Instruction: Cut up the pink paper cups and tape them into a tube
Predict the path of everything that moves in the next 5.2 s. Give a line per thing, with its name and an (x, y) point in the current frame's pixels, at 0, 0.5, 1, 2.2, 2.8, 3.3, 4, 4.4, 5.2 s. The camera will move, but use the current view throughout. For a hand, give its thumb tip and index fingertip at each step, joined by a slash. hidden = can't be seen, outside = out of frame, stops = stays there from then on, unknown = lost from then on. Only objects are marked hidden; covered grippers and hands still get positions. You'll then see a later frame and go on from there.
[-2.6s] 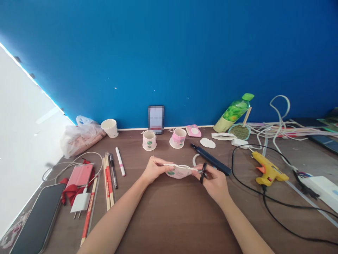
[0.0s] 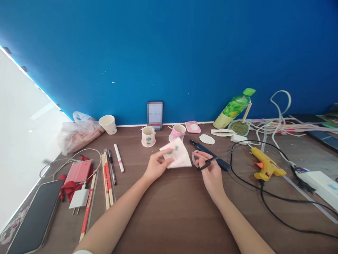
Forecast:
black-handled scissors: (211, 161) (183, 175) (183, 172) hidden (186, 170) (187, 171) stops
flattened pink paper cup: (177, 154) (163, 144) (171, 148) (172, 149) (171, 148) (173, 150) (172, 149) (172, 150) (172, 152)
left hand: (175, 160)/(174, 151) (162, 148)/(153, 138) (169, 153)/(164, 142) (172, 158)/(165, 143) (172, 158)/(165, 143) (173, 159)/(166, 143) (172, 159)/(166, 143) (173, 160)/(167, 144) (174, 163)/(169, 146)
right hand: (199, 157)/(198, 155) (178, 181)/(181, 190) (178, 173)/(179, 186) unknown

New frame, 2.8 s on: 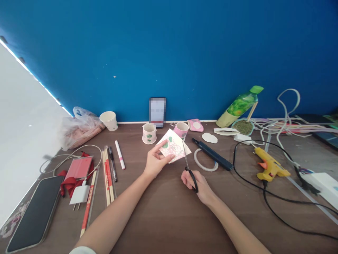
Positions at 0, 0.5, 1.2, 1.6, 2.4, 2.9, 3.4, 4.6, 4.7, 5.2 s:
flattened pink paper cup: (174, 146) (175, 148) (174, 147) (175, 148) (175, 150) (175, 152) (176, 154) (176, 157) (175, 159) (174, 161)
left hand: (174, 156)/(167, 140) (175, 157)/(168, 141) (175, 157)/(168, 141) (175, 158)/(170, 142) (176, 161)/(172, 144) (177, 163)/(174, 145) (178, 165)/(175, 147) (176, 157)/(171, 140) (172, 151)/(169, 143) (173, 153)/(166, 159)
right hand: (183, 172)/(187, 184) (186, 169)/(187, 185) (185, 172)/(189, 184) (188, 174)/(195, 186) stops

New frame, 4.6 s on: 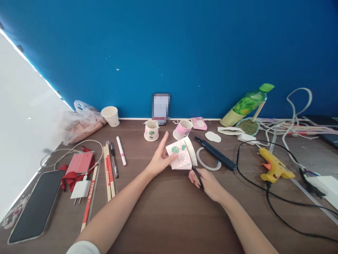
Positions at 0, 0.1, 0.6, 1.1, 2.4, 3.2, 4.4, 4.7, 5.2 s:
black-handled scissors: (192, 169) (191, 169) (191, 171) (191, 171) (191, 170) (192, 172) (207, 164) (214, 163) (261, 158)
flattened pink paper cup: (180, 155) (178, 157) (177, 160) (178, 163) (178, 167) (177, 171) (180, 158) (185, 158) (234, 144)
white paper strip loop: hidden hidden hidden hidden hidden hidden hidden (178, 146) (185, 154)
left hand: (179, 155)/(174, 137) (176, 149)/(172, 141) (177, 151)/(168, 157) (179, 154)/(169, 159) (181, 157)/(172, 162) (183, 161)/(173, 165) (179, 154)/(177, 154) (176, 151)/(175, 150) (180, 166)/(182, 163)

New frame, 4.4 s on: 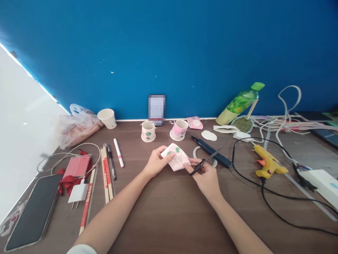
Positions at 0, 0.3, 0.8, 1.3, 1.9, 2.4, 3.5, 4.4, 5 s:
black-handled scissors: (203, 162) (210, 161) (254, 155) (203, 158) (202, 160) (206, 159) (203, 160) (198, 148) (199, 147)
flattened pink paper cup: (177, 157) (181, 157) (229, 142) (224, 140) stops
pink paper cup with green print: (148, 131) (148, 131) (148, 131) (148, 131) (148, 131) (148, 131) (179, 156) stops
white paper strip loop: hidden (174, 146) (182, 154) (183, 155) (184, 160) (124, 125) (118, 129) stops
left hand: (175, 153)/(173, 153) (172, 151)/(172, 150) (176, 165)/(178, 163) (177, 166)/(183, 155) (178, 164)/(182, 161) (139, 133)/(133, 122) (175, 150)/(173, 145) (173, 147)/(172, 148) (172, 146)/(173, 148)
right hand: (183, 165)/(186, 162) (190, 162)/(194, 161) (239, 148)/(241, 153) (195, 156)/(198, 152) (189, 162)/(192, 155) (194, 157)/(194, 153) (187, 161)/(190, 149) (186, 145)/(186, 146) (188, 144)/(187, 146)

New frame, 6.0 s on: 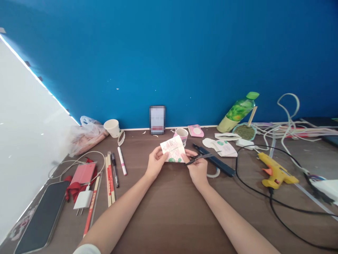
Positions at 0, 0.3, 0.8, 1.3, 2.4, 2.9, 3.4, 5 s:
black-handled scissors: (197, 158) (197, 158) (196, 158) (198, 157) (191, 169) (187, 172) (184, 173) (184, 169)
pink paper cup with green print: (174, 150) (174, 151) (175, 150) (175, 153) (167, 147) (166, 146) (169, 148) (169, 148)
left hand: (170, 152)/(167, 146) (170, 153)/(160, 144) (173, 156)/(168, 156) (170, 152)/(166, 145) (168, 152)/(162, 143) (166, 150)/(161, 142) (170, 153)/(165, 144) (172, 155)/(166, 147)
right hand: (181, 156)/(183, 151) (183, 154)/(184, 151) (184, 153)/(184, 151) (182, 156)/(182, 153) (183, 170)/(184, 181) (181, 171)/(186, 187) (179, 173)/(184, 187) (177, 167)/(182, 181)

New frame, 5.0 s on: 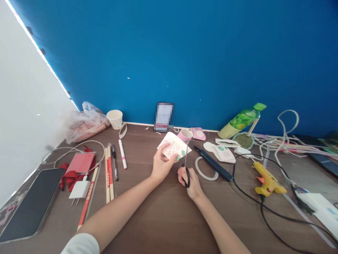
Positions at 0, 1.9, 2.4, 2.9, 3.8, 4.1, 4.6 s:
left hand: (178, 154)/(171, 145) (178, 154)/(168, 145) (179, 156)/(169, 146) (180, 157)/(170, 147) (182, 160)/(172, 149) (182, 162)/(173, 149) (183, 164)/(175, 151)

